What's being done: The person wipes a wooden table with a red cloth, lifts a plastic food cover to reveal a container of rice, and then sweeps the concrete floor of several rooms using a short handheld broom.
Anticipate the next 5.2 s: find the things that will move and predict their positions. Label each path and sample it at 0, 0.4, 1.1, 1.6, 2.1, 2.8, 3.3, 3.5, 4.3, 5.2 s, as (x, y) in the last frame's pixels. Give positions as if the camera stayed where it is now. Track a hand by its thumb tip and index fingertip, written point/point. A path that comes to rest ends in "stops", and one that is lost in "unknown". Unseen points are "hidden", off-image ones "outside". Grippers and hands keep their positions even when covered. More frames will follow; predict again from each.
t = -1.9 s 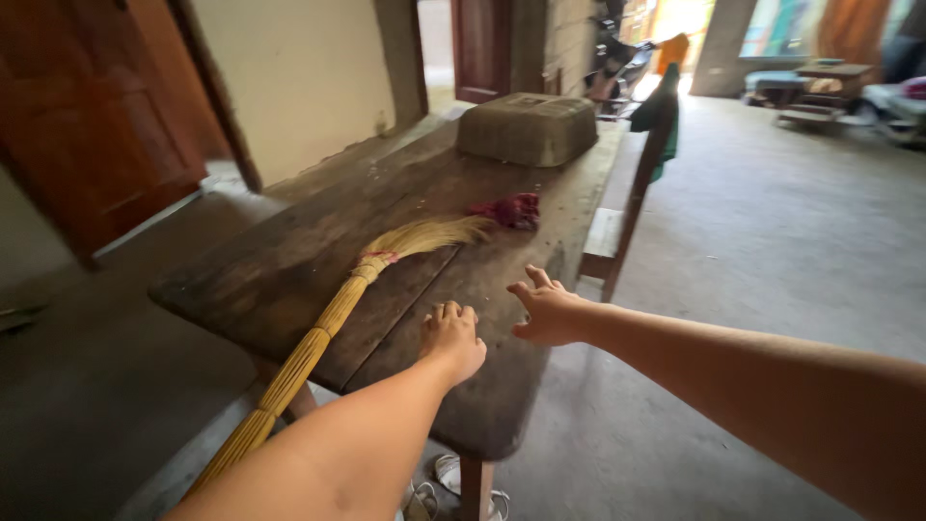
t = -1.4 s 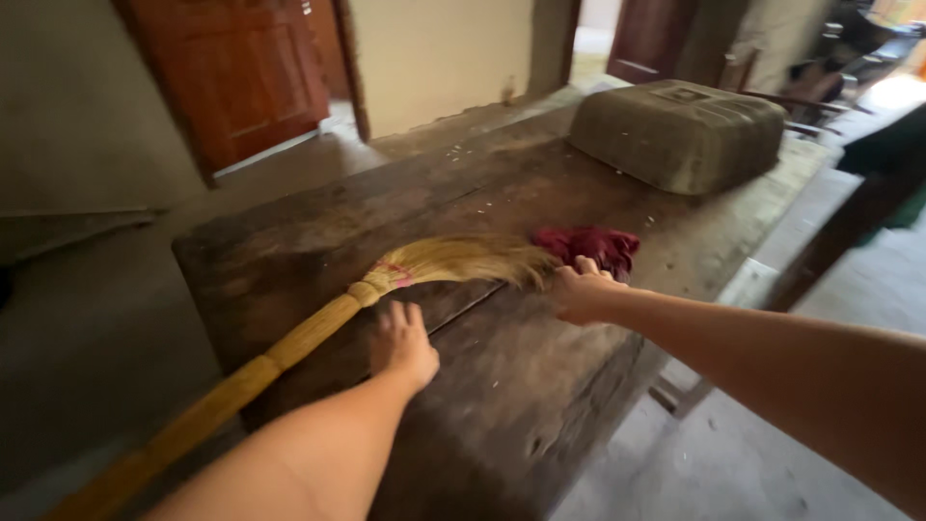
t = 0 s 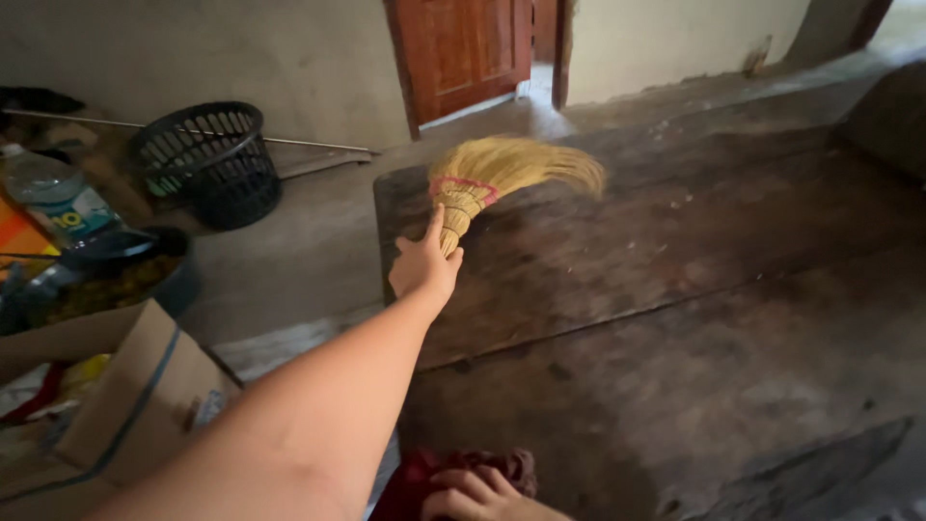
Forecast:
short straw broom: (453, 227) (424, 235) (497, 203) (590, 201) (579, 229) (520, 239) (454, 221) (457, 223) (339, 247) (322, 170)
dark red cloth: (451, 475) (693, 315) (676, 248) (656, 304) (733, 276) (551, 314) (523, 230) (721, 219) (517, 301) (461, 223)
left hand: (457, 253)/(434, 203) (430, 260)/(411, 208) (507, 227)/(486, 179) (590, 230)/(575, 178) (574, 274)/(562, 203) (528, 271)/(494, 218) (467, 251)/(433, 205) (468, 252)/(434, 206) (347, 276)/(316, 224) (335, 196)/(307, 154)
right hand: (463, 484)/(445, 462) (666, 311)/(677, 296) (662, 262)/(676, 246) (665, 302)/(680, 281) (730, 297)/(748, 274) (548, 311)/(552, 293) (517, 253)/(520, 227) (686, 232)/(703, 215) (516, 338)/(539, 316) (452, 249)/(465, 233)

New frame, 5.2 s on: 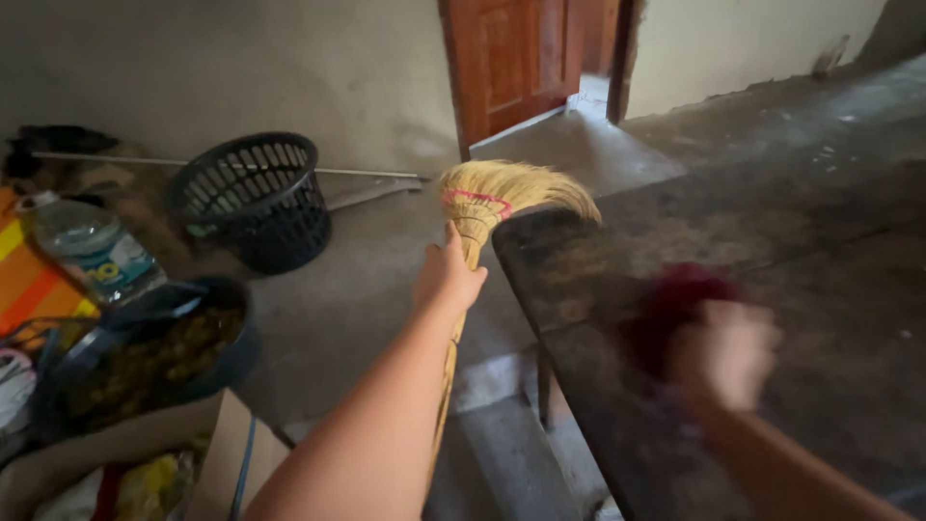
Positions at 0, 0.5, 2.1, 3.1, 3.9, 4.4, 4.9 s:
short straw broom: (470, 243) (517, 208) (563, 217) (609, 208) (687, 293) (619, 305) (619, 305)
dark red cloth: (677, 318) (548, 348) (613, 290) hidden outside outside outside
left hand: (487, 274)/(448, 222) (526, 229)/(499, 179) (564, 234)/(545, 198) (600, 237)/(597, 193) (648, 370)/(660, 317) outside outside
right hand: (647, 344)/(657, 321) (585, 347)/(581, 326) (608, 311)/(633, 272) unknown

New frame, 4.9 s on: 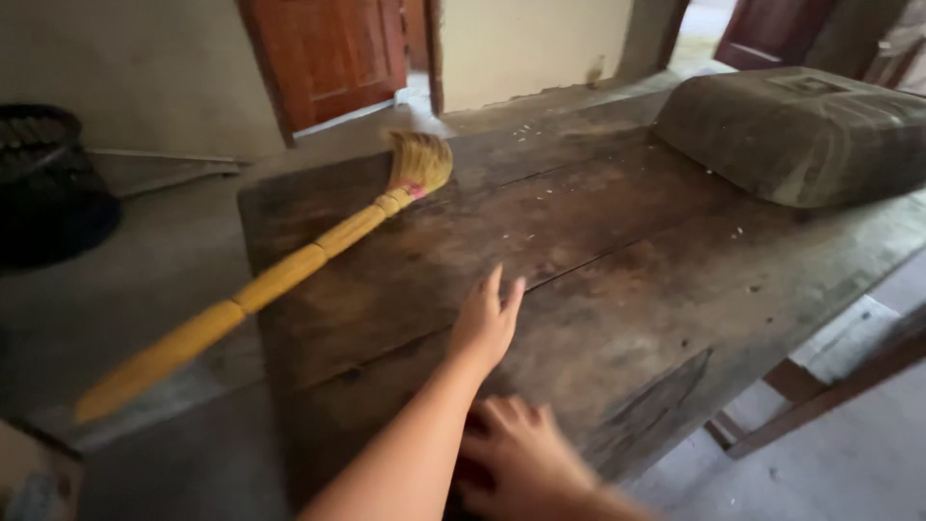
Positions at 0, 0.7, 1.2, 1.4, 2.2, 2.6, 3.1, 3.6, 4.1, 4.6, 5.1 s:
dark red cloth: (477, 452) (637, 242) (579, 244) (699, 242) (688, 216) (406, 338) (520, 225) (848, 243) (833, 235) (857, 216) (846, 191)
perforated plastic food cover: (796, 133) (796, 133) (796, 133) (796, 133) (796, 133) (796, 133) (796, 133) (796, 133) (796, 133) (801, 139) (808, 117)
left hand: (522, 289)/(497, 270) (590, 251)/(553, 243) (546, 252)/(508, 245) (576, 267)/(533, 250) (612, 253)/(564, 249) (444, 334)/(401, 345) (537, 266)/(498, 264) (665, 240)/(627, 227) (769, 207)/(775, 203) (784, 198)/(788, 185) (799, 153)/(801, 139)
right hand: (484, 449)/(467, 418) (659, 267)/(653, 238) (593, 240)/(586, 221) (701, 244)/(706, 226) (669, 219)/(673, 213) (465, 345)/(432, 340) (534, 229)/(521, 214) (823, 225)/(832, 221) (851, 231)/(847, 217) (869, 201)/(880, 207) (874, 154)/(850, 159)

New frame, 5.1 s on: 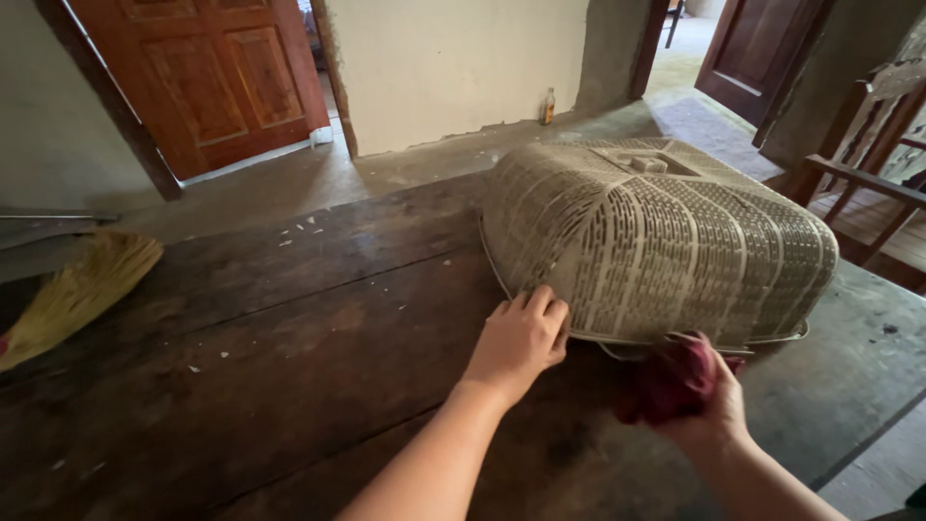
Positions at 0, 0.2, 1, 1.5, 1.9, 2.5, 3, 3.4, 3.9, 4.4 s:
dark red cloth: (671, 382) (665, 377) (572, 449) (534, 442) (534, 442) hidden hidden hidden hidden hidden
perforated plastic food cover: (654, 239) (656, 241) (654, 199) (642, 152) (580, 116) (301, 148) (106, 254) (127, 322) (94, 343) outside
metal tray of rice: (637, 350) (637, 350) (637, 350) (630, 291) (616, 282) (298, 353) outside outside outside hidden
left hand: (558, 340)/(555, 320) (571, 331)/(568, 317) (517, 219)/(524, 208) (472, 194)/(477, 184) (427, 173)/(431, 166) (99, 242)/(106, 224) outside outside outside outside
right hand: (703, 334)/(670, 334) (689, 326)/(673, 338) (548, 374)/(544, 382) (630, 344)/(623, 344) (649, 343)/(640, 333) (407, 372)/(408, 362) outside (146, 513)/(129, 510) (294, 387)/(271, 357) (217, 448)/(187, 442)

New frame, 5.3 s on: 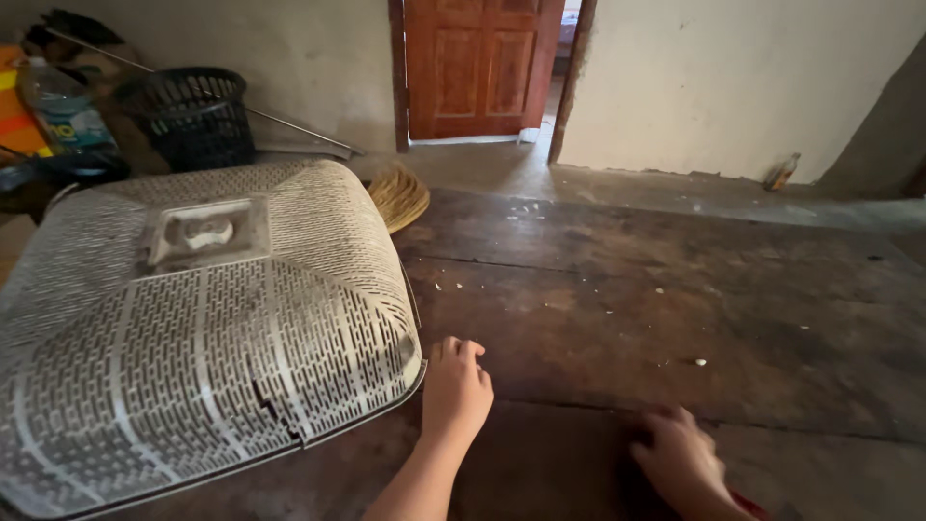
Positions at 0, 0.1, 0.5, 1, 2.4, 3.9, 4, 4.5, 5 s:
dark red cloth: (694, 489) (605, 463) (475, 333) (569, 269) (530, 259) (529, 276) (559, 295) (627, 330) (915, 401)
left hand: (476, 364)/(475, 348) (477, 352)/(474, 338) (461, 352)/(454, 341) (470, 371)/(462, 358) (454, 328)/(458, 294) (502, 342)/(494, 313) (511, 345)/(503, 321) (614, 343)/(575, 325) (652, 380)/(606, 356)
right hand: (629, 442)/(633, 406) (565, 399)/(563, 366) (447, 376)/(441, 338) (558, 276)/(571, 262) (535, 277)/(544, 254) (540, 297)/(530, 265) (574, 327)/(565, 296) (640, 372)/(636, 349) (822, 435)/(821, 393)

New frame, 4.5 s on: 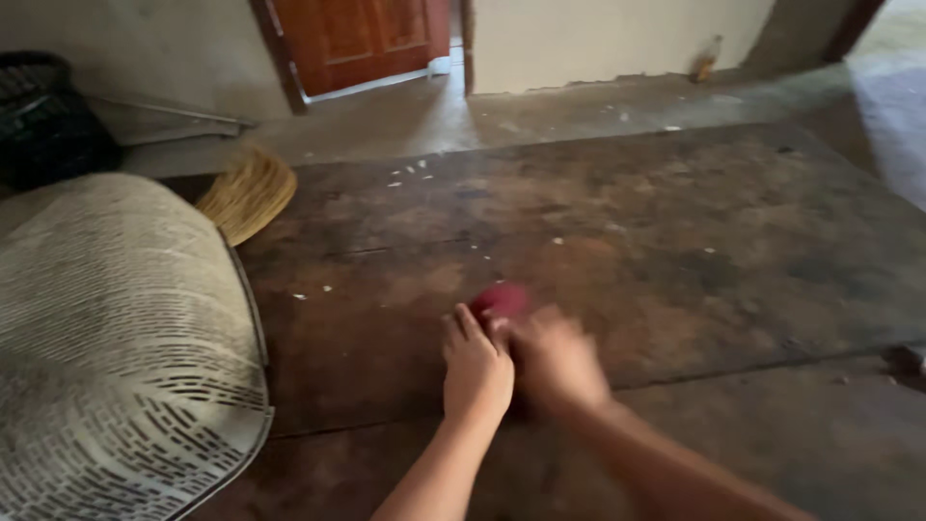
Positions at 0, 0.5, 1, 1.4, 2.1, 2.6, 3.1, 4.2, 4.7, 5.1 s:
dark red cloth: (506, 321) (797, 365) (751, 378) (479, 329) (477, 270) (708, 248) (892, 354) outside outside (910, 509)
left hand: (497, 336)/(458, 318) (540, 373)/(495, 349) (543, 380)/(498, 360) (473, 320)/(429, 320) (490, 274)/(457, 266) (549, 288)/(510, 270) (665, 388)/(613, 338) (560, 496)/(519, 493) (803, 460)/(725, 466) outside
right hand: (533, 360)/(529, 332) (718, 406)/(718, 356) (751, 398)/(739, 353) (494, 360)/(478, 333) (496, 286)/(474, 259) (676, 266)/(677, 241) (854, 363)/(867, 335) outside outside/(744, 501) outside/(864, 485)

